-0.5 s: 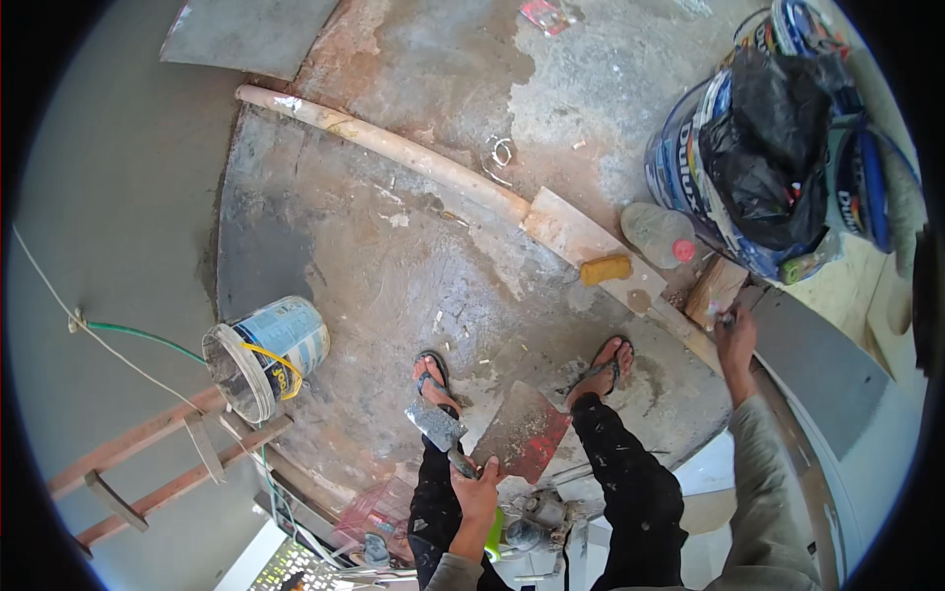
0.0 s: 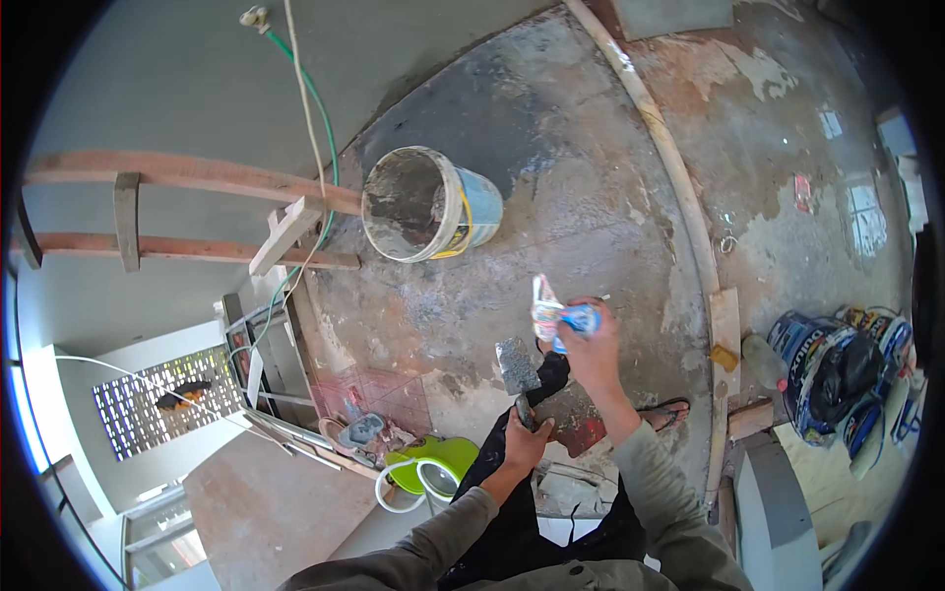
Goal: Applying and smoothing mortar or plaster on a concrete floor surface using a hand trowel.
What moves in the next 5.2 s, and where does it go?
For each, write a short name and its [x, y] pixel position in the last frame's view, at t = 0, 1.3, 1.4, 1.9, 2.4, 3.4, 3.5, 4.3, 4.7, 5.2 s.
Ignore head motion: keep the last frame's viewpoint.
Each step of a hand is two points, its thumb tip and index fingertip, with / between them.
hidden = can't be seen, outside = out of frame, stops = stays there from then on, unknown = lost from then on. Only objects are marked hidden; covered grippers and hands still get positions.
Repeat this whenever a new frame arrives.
metal hand trowel: [518, 375] [557, 153] [544, 153] [501, 167] [333, 376] [347, 349] [350, 339] [349, 333] [349, 332] [343, 337]
red plastering float: [576, 421] [603, 191] [593, 190] [580, 172] [366, 337] [429, 291] [436, 282] [382, 279] [387, 287] [387, 319]
blue and white wrapper: [561, 315] hidden hidden hidden [348, 231] hidden hidden hidden hidden hidden
red and pink wrapper: [803, 192] [796, 160] [789, 166] [662, 89] [351, 207] hidden hidden hidden hidden hidden
left hand: [552, 421]/[533, 415] [590, 179]/[563, 174] [586, 181]/[552, 179] [558, 180]/[538, 187] [360, 367]/[354, 378] [352, 348]/[356, 351] [355, 339]/[358, 342] [353, 330]/[354, 335] stops
right hand: [563, 326]/[571, 308] [789, 158]/[793, 159] [790, 163]/[793, 166] [665, 87]/[665, 82] [389, 202]/[393, 188] [427, 292]/[430, 284] [434, 282]/[438, 275] [385, 284]/[384, 280] [389, 294]/[385, 288] [388, 324]/[385, 320]

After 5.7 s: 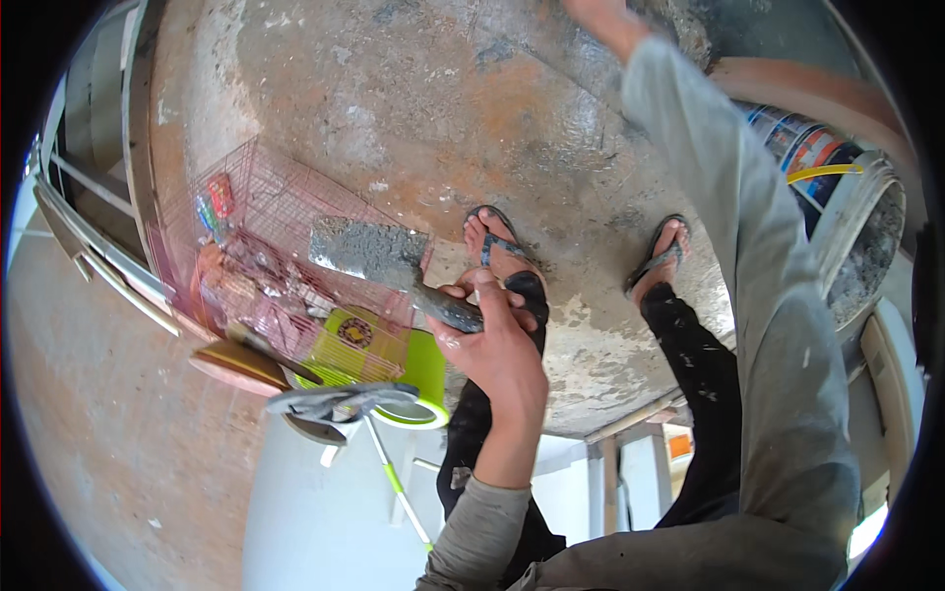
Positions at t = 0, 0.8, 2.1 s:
metal hand trowel: [384, 260] [394, 346] [395, 305]
red plastering float: [541, 238] [542, 312] [484, 114]
left hand: [477, 274]/[461, 294] [449, 374]/[453, 380] [453, 350]/[450, 349]
right hand: outside [540, 329]/[524, 311] [474, 133]/[468, 116]

